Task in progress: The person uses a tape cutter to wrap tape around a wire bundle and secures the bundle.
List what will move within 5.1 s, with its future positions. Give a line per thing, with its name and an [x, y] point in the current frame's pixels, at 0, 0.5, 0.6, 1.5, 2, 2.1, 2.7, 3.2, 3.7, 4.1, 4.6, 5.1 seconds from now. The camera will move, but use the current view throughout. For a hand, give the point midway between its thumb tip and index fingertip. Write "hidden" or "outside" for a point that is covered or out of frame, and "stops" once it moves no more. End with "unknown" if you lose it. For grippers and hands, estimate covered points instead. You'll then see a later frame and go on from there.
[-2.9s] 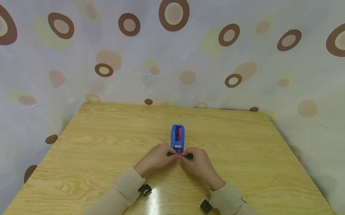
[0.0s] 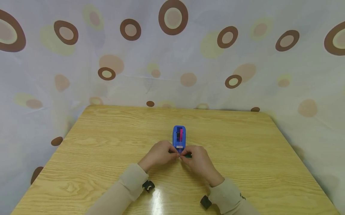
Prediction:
left hand: [183, 154] [183, 154] [183, 154] [183, 153] [184, 152] [184, 151] [184, 150] [184, 151] [184, 150] [184, 149] [183, 148] [182, 142]

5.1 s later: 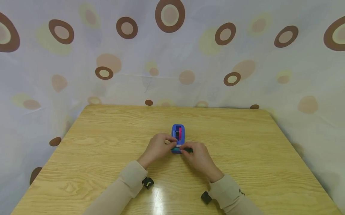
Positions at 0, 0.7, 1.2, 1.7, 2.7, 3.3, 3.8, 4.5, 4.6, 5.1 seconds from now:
green wire bundle: [180, 149] [179, 150] [182, 149] [180, 147] [180, 136] [179, 134] [178, 134] [181, 138] stops
left hand: [181, 141] [181, 143] [182, 143] [180, 140] [183, 136] [182, 134] [182, 135] [183, 139] stops
right hand: [184, 149] [183, 150] [186, 149] [184, 146] [182, 138] [183, 135] [182, 136] [185, 138] stops

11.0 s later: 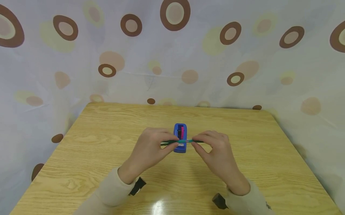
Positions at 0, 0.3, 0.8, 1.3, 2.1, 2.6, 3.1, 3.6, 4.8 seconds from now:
green wire bundle: [185, 142] [185, 142] [183, 147] [181, 157] [178, 173] [178, 178] [178, 181] stops
left hand: [183, 142] [181, 143] [178, 147] [174, 156] [170, 171] [171, 176] [170, 179] [169, 180] [175, 174]
right hand: [195, 141] [196, 143] [196, 148] [194, 158] [190, 172] [190, 177] [191, 181] [192, 182] [192, 176]

